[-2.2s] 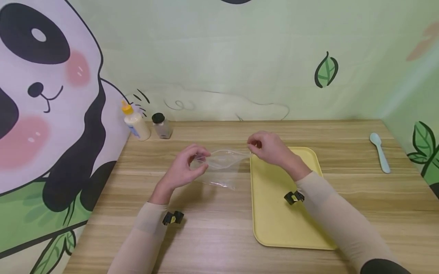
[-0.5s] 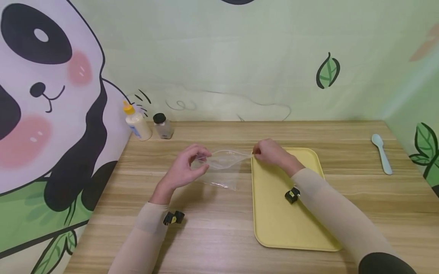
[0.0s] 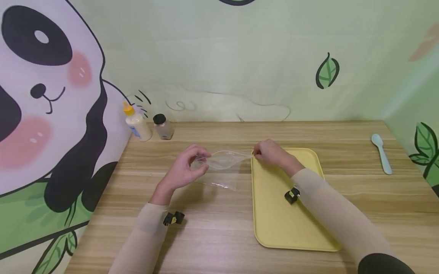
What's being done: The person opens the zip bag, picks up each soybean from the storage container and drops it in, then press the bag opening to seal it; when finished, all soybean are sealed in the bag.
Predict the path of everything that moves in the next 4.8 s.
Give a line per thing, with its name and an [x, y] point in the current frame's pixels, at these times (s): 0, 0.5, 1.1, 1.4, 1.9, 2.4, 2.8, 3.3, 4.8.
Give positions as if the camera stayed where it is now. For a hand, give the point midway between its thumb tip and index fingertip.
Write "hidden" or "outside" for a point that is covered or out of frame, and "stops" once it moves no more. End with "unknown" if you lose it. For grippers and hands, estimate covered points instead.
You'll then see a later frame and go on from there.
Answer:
small yellow soybean: [254, 155] [256, 154] [256, 149] [254, 145] [248, 143] [241, 144] [235, 150] hidden hidden
right hand: [250, 154] [251, 153] [251, 148] [249, 146] [244, 143] [238, 145] [232, 151] [231, 152] [245, 144]

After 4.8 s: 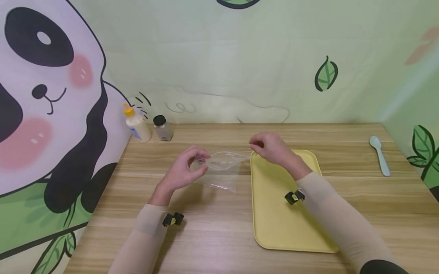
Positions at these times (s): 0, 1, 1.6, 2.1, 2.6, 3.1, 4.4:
right hand: [245, 146] [251, 151] [252, 153] [252, 154] [252, 155] [253, 155] [250, 147]

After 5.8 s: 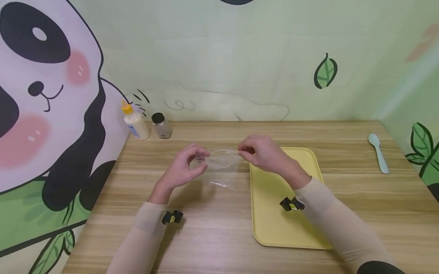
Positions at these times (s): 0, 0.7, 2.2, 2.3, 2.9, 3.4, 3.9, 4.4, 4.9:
right hand: [235, 152] [231, 153] [243, 145] [244, 145] [247, 147] [248, 150] stops

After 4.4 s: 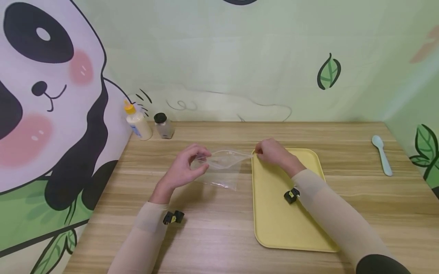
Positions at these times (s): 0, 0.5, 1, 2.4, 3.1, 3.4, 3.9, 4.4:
small yellow soybean: [257, 154] [257, 154] [257, 154] [258, 147] [251, 144] [245, 145] [239, 151] hidden
right hand: [252, 153] [252, 153] [252, 154] [253, 147] [247, 145] [242, 145] [235, 151] [233, 153]

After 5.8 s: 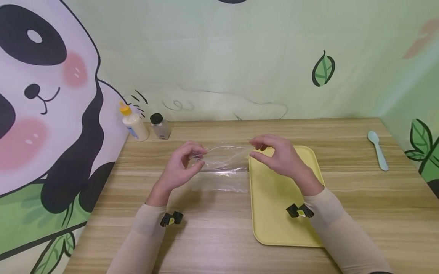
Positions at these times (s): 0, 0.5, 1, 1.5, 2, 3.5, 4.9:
clear plastic zip bag: [222, 169] [223, 170] [225, 170] [226, 172] [229, 177] [237, 172] [243, 171]
left hand: [204, 157] [205, 158] [204, 158] [202, 156] [198, 153] [201, 151] [205, 148]
right hand: [246, 149] [247, 151] [252, 151] [257, 149] [265, 147] [272, 140] [276, 150]

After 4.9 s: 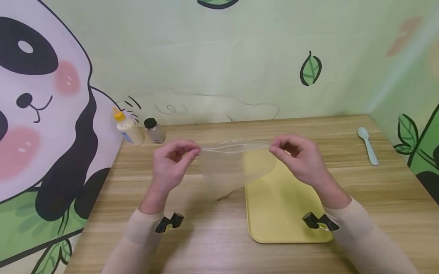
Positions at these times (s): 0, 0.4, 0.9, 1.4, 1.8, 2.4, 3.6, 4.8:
clear plastic zip bag: [235, 170] [234, 171] [231, 169] [231, 169] [230, 168] [232, 167] [235, 168] [196, 229]
left hand: [197, 149] [197, 149] [213, 139] [244, 138] [247, 139] [243, 139] [196, 143] [146, 199]
right hand: [266, 149] [264, 147] [261, 143] [259, 142] [258, 140] [257, 142] [261, 139] [240, 197]

